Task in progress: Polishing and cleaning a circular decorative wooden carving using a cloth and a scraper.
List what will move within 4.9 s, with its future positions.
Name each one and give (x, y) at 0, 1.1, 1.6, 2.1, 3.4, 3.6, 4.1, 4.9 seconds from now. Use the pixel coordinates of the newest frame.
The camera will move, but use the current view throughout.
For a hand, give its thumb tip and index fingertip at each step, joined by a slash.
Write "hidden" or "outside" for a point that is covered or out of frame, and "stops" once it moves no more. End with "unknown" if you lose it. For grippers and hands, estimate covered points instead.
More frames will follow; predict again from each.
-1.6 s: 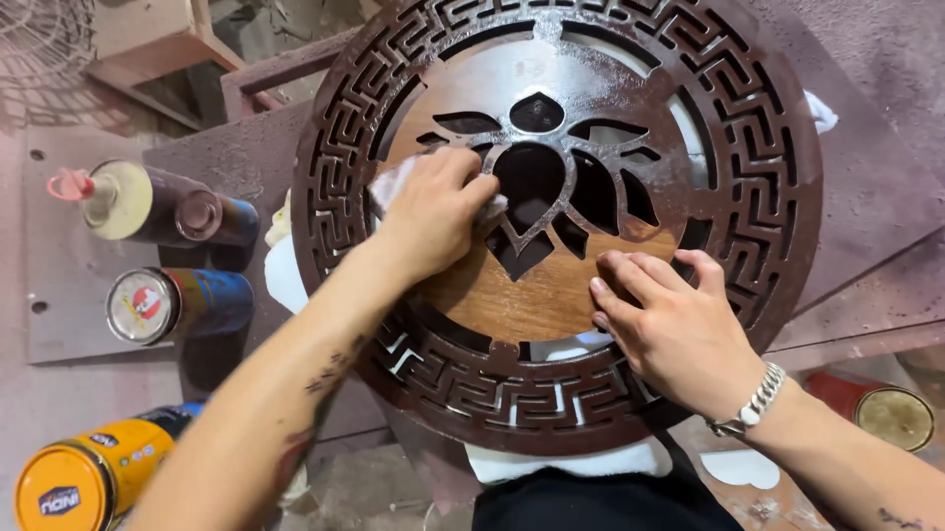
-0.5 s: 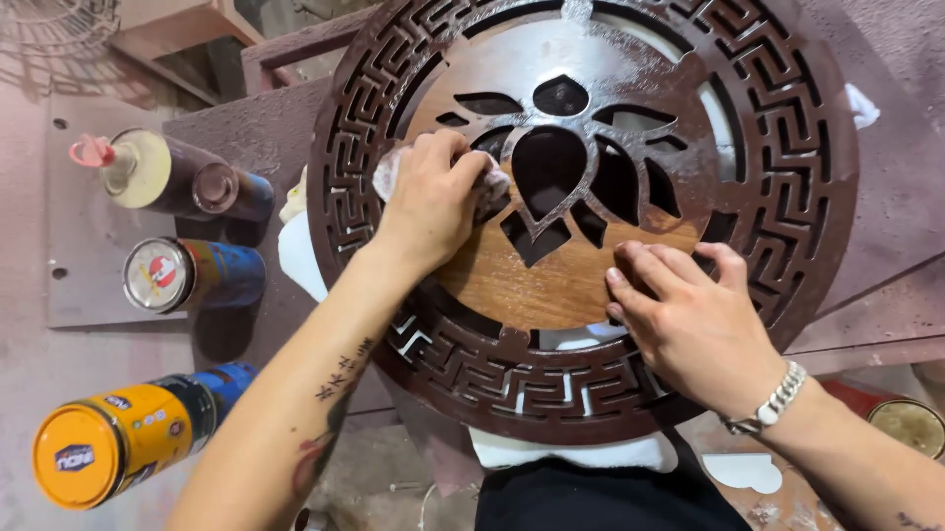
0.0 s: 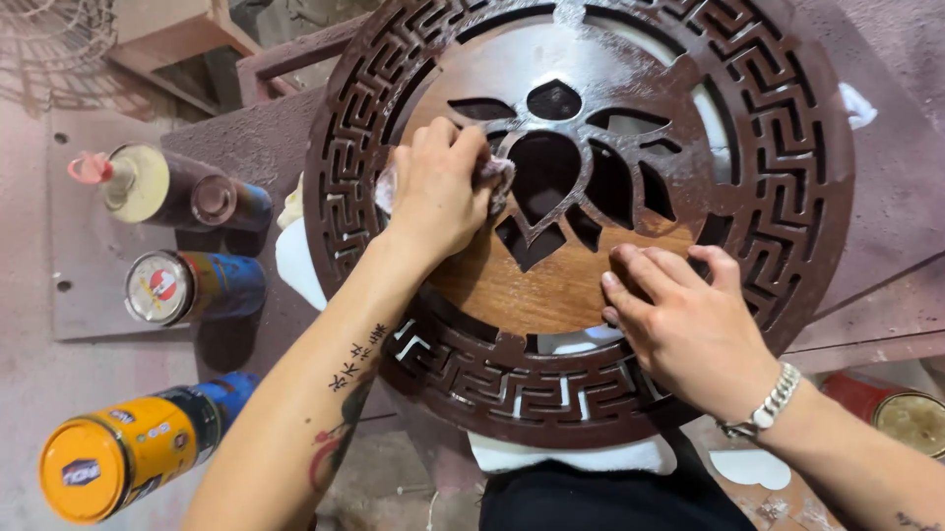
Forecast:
stained white cloth: (443, 180) (436, 185) (427, 206) (396, 215) (452, 170) (462, 169) (455, 170) (478, 180)
left hand: (494, 183)/(479, 160) (484, 190)/(472, 183) (431, 223)/(451, 203) (429, 222)/(430, 210) (505, 149)/(485, 148) stops
right hand: (611, 309)/(602, 284) (615, 311)/(607, 283) (618, 320)/(612, 280) stops

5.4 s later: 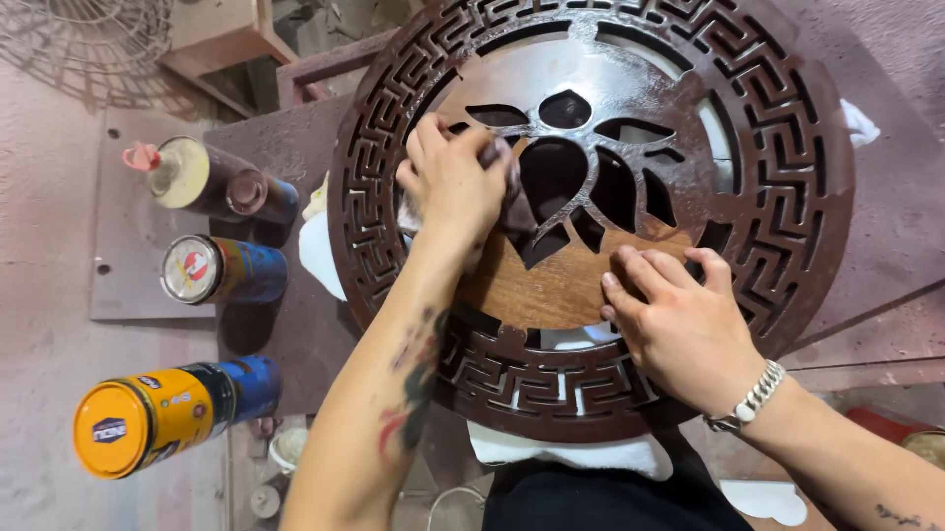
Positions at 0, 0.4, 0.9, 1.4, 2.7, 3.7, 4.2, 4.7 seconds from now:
stained white cloth: (480, 189) (383, 171) (454, 169) (478, 108) (452, 135) (286, 376) (297, 354) (297, 354)
left hand: (507, 154)/(491, 156) (327, 154)/(316, 128) (473, 175)/(443, 135) (522, 104)/(523, 89) (493, 159)/(518, 125) (250, 383)/(237, 358) (349, 347)/(351, 340) (342, 337)/(346, 335)
right hand: (610, 314)/(607, 276) (609, 314)/(605, 275) (608, 322)/(607, 282) (607, 323)/(603, 280) (610, 310)/(603, 283) (639, 300)/(636, 275) (740, 307)/(745, 262) (764, 447)/(766, 391)

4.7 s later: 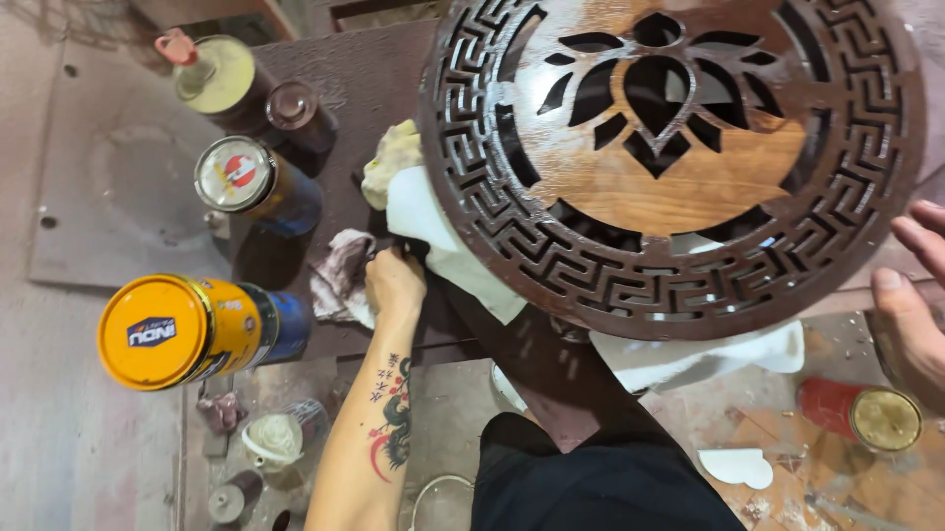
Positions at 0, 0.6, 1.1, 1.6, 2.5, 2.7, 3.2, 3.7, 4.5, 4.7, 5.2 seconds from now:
thin metal scraper blade: hidden hidden (395, 282) (717, 157) (642, 104) (654, 92) (662, 95) (665, 96) (677, 106) stops
left hand: (407, 258)/(407, 259) (403, 263)/(405, 268) (404, 329)/(404, 323) (693, 174)/(689, 162) (633, 105)/(628, 99) (629, 107)/(622, 107) (638, 112)/(635, 113) (641, 119)/(640, 115) (659, 137)/(656, 125) stops
right hand: (892, 281)/(902, 224) (923, 280)/(933, 221) (890, 174)/(879, 125) (763, 164)/(738, 163) (650, 93)/(644, 90) (697, 113)/(686, 95) (737, 179)/(735, 164) (739, 176)/(736, 164) (740, 182)/(736, 170) stops

